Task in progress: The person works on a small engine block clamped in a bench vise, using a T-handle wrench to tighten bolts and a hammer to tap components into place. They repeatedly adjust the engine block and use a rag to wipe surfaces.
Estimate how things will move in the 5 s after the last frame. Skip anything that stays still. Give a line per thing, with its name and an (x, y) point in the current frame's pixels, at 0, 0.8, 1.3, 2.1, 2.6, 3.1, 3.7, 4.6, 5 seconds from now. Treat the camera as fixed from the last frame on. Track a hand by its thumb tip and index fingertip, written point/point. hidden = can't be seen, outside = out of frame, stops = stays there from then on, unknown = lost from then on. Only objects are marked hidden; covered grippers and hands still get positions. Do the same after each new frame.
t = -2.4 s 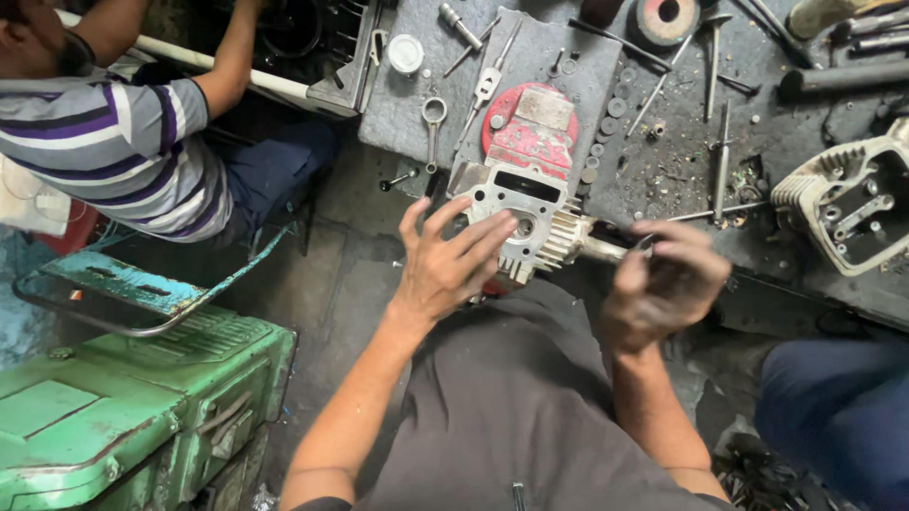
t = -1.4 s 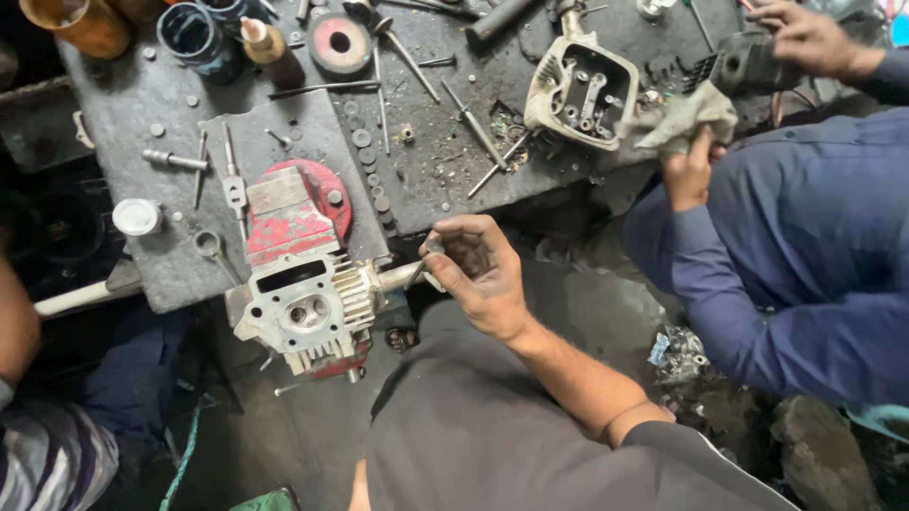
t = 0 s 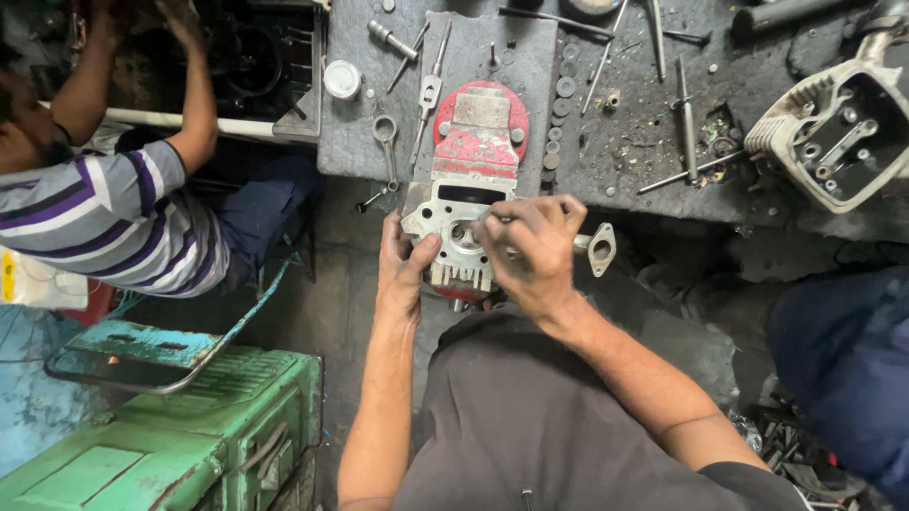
small steel engine valve: (483, 227) (480, 217) (477, 217) hidden hidden (895, 305) (836, 198) hidden hidden
left hand: (436, 241)/(416, 203) (430, 226)/(416, 190) (433, 222)/(420, 179) (425, 203)/(414, 164) (421, 201)/(411, 168) (425, 196)/(418, 164) (423, 195)/(419, 165) (437, 193)/(422, 169) (440, 195)/(422, 173)
right hand: (477, 228)/(493, 233) (481, 245)/(490, 231) (490, 257)/(488, 227) (477, 249)/(493, 236) (482, 225)/(492, 194) (478, 226)/(469, 218) (455, 207)/(446, 165) (478, 225)/(474, 186) (472, 237)/(483, 168)

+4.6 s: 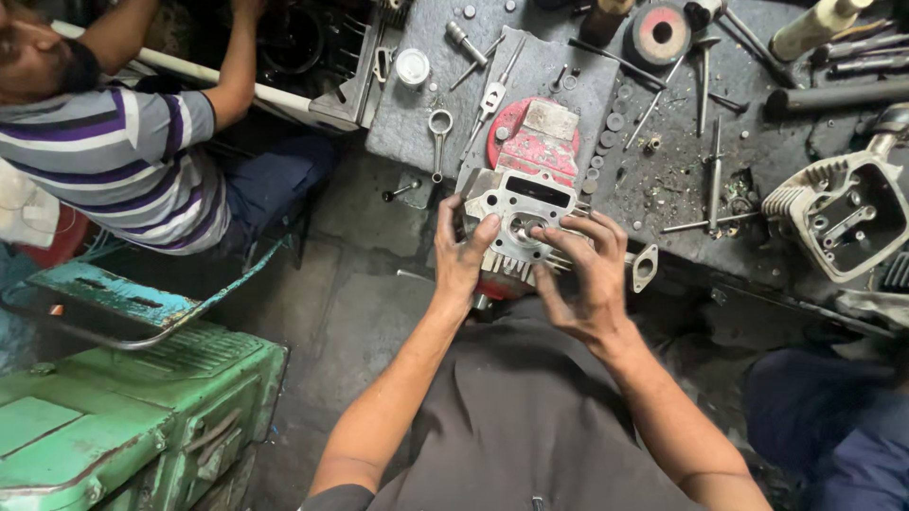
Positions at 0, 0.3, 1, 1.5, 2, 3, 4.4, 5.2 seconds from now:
left hand: (494, 221)/(475, 194) (496, 224)/(474, 198) (488, 221)/(454, 193) (488, 223)/(461, 193) (489, 225)/(465, 191) (494, 223)/(463, 191) (484, 222)/(468, 185) (484, 220)/(472, 182)
right hand: (531, 262)/(544, 225) (521, 272)/(555, 209) (522, 269)/(532, 216) (549, 264)/(577, 224) (584, 265)/(627, 227) (524, 272)/(531, 229) (582, 248)/(609, 207) (571, 249)/(589, 202)

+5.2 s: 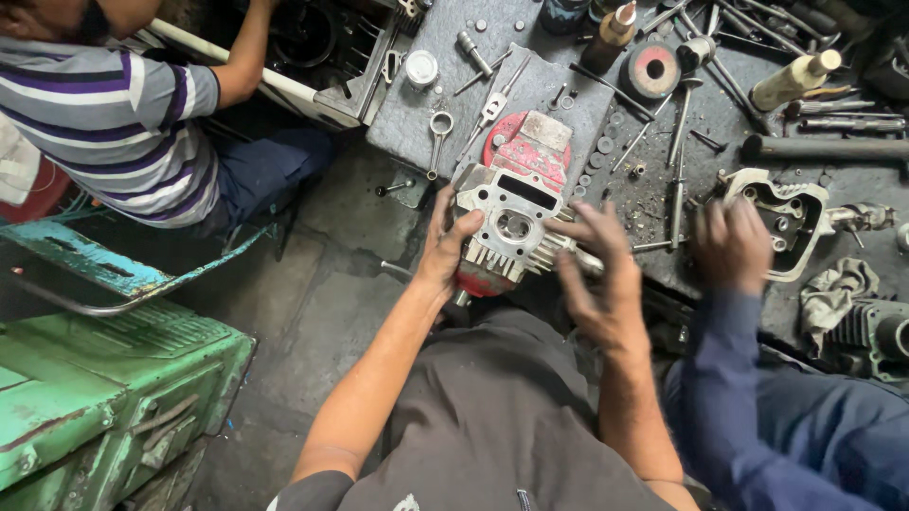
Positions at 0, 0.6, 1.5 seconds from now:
right hand: (557, 254)/(581, 210) (556, 243)/(575, 190) (564, 248)/(593, 210)

